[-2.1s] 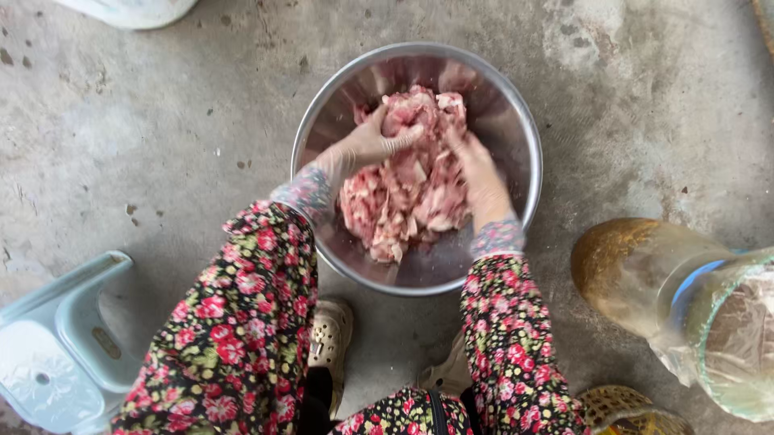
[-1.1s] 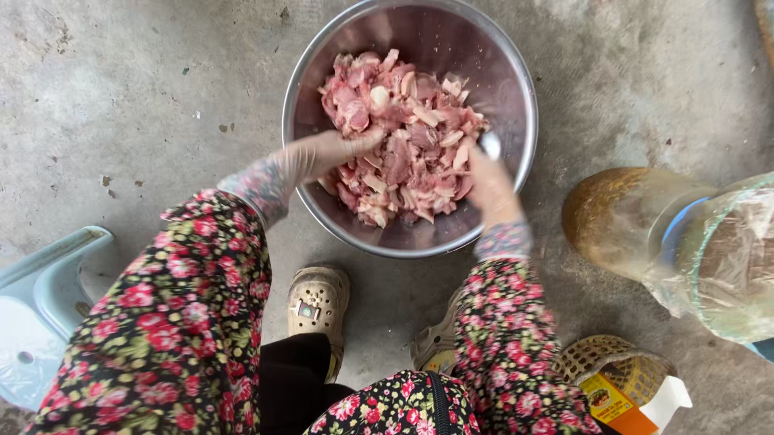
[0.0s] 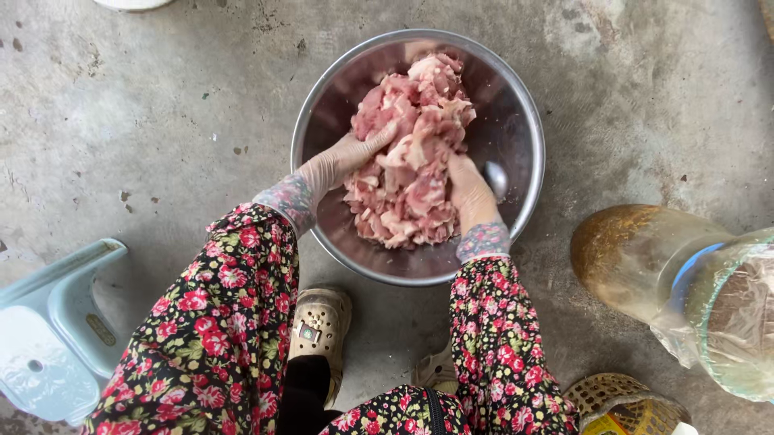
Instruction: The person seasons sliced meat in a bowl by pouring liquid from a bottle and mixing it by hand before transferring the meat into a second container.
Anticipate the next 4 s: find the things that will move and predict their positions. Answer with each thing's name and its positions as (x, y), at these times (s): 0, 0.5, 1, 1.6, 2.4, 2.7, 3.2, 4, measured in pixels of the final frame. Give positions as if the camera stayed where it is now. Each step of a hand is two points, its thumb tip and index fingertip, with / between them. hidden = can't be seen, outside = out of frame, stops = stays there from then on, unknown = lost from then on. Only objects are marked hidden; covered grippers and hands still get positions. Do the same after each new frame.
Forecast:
pile of sliced raw meat: (411, 151) (415, 140) (430, 137) (409, 148) (421, 180) (421, 169) (427, 156) (412, 168)
left hand: (394, 131)/(397, 141) (424, 119)/(434, 129) (429, 216)/(412, 182) (372, 156)/(381, 175) (447, 170)/(435, 163) (404, 162)/(395, 166) (416, 182)/(423, 154) (411, 139)/(405, 150)
right hand: (437, 144)/(428, 148) (441, 188)/(448, 118) (410, 237)/(418, 240) (445, 104)/(453, 82) (470, 197)/(471, 179) (470, 183)/(465, 168) (460, 170)/(460, 149) (422, 161)/(425, 139)

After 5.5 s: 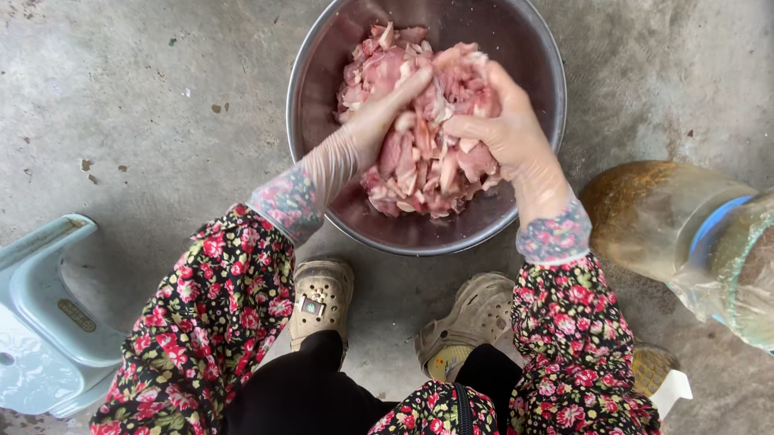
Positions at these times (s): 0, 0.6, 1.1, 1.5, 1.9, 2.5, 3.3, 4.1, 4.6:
pile of sliced raw meat: (421, 123) (419, 131) (421, 129) (411, 126) (412, 120) (414, 123) (402, 130) (401, 157) (425, 141)
left hand: (423, 76)/(443, 84) (405, 146)/(365, 127) (438, 75)/(465, 47) (416, 139)/(403, 146) (427, 173)/(426, 139) (386, 142)/(378, 83) (404, 95)/(392, 110) (366, 124)/(399, 134) (431, 120)/(402, 122)
right hand: (448, 127)/(453, 68) (491, 113)/(473, 121) (445, 161)/(448, 125) (459, 147)/(436, 146) (450, 168)/(450, 120) (493, 128)/(513, 83) (393, 200)/(377, 172) (425, 121)/(423, 107) (451, 194)/(442, 170)

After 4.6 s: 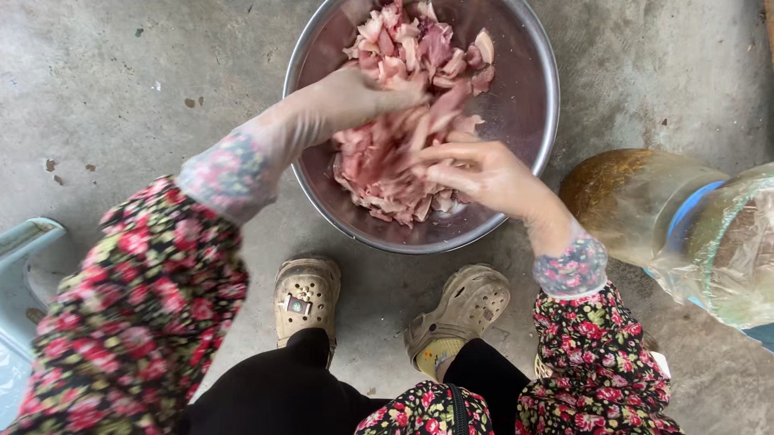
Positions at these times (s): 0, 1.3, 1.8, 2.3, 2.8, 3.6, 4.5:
pile of sliced raw meat: (409, 121) (408, 113) (395, 125) (397, 165) (417, 122) (420, 131) (432, 128)
left hand: (414, 99)/(387, 105) (385, 92)/(387, 94) (403, 116)/(394, 130) (361, 123)/(388, 143) (390, 149)/(385, 122) (398, 107)/(374, 59) (431, 185)/(425, 164)
right hand: (435, 170)/(427, 150) (453, 85)/(441, 88) (397, 152)/(409, 149) (380, 127)/(387, 113) (411, 185)/(406, 159) (442, 139)/(439, 108) (465, 190)/(458, 168)

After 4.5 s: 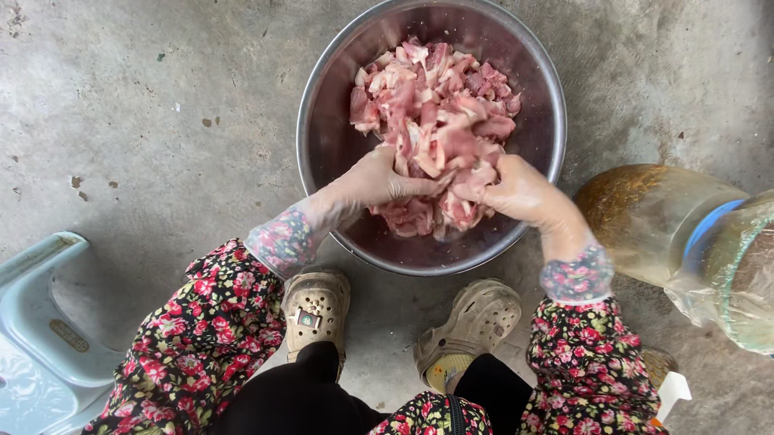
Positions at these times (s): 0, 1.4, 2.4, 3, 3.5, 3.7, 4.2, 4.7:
small meat scrap: hidden hidden (420, 147) (402, 141) stops
left hand: (434, 191)/(428, 169) (381, 165)/(373, 147) (418, 157)/(418, 139) (393, 145)/(390, 145) stops
right hand: (468, 195)/(461, 172) (501, 99)/(500, 88) (422, 155)/(423, 145) (416, 153)/(408, 133) (414, 144)/(416, 142) (421, 144)/(424, 141) (409, 152)/(406, 140) (417, 147)/(417, 144)

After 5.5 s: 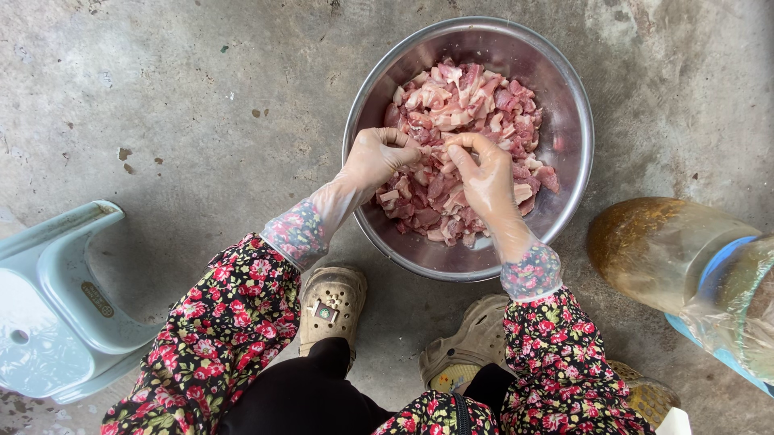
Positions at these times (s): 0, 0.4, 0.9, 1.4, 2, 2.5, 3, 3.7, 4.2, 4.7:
pile of sliced raw meat: (463, 133) (463, 133) (463, 133) (463, 133) (463, 133) (463, 133) (463, 133) (446, 138) (460, 148) (457, 148)
left hand: (417, 155)/(415, 152) (425, 160)/(420, 158) (426, 160)/(420, 160) (424, 160)/(424, 141) (325, 83)/(321, 87) unknown
right hand: (453, 149)/(446, 146) (437, 155)/(439, 148) (441, 153)/(439, 149) (462, 142)/(447, 143) (473, 140)/(457, 139) (529, 115)/(524, 109) (458, 134)/(455, 135) (423, 102)/(452, 64) (498, 117)/(507, 100) (426, 189)/(421, 145)

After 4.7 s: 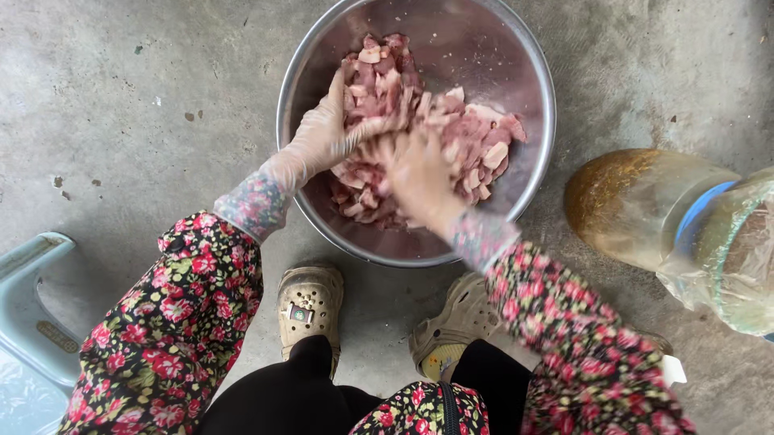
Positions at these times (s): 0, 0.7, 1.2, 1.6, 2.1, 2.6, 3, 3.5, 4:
pile of sliced raw meat: (417, 133) (406, 142) (419, 110) (417, 132) (400, 105) (399, 132) (418, 122) hidden hidden
left hand: (382, 120)/(341, 62) (373, 138)/(390, 140) (387, 122)/(371, 88) (361, 167)/(362, 126) (303, 114)/(310, 101) (31, 108)/(41, 104) outside outside outside
right hand: (398, 179)/(385, 135) (446, 148)/(409, 151) (449, 118)/(453, 82) (422, 142)/(403, 95) (327, 110)/(321, 67) (324, 134)/(331, 93) (352, 100)/(357, 65) (170, 146)/(185, 112) (330, 110)/(347, 88)

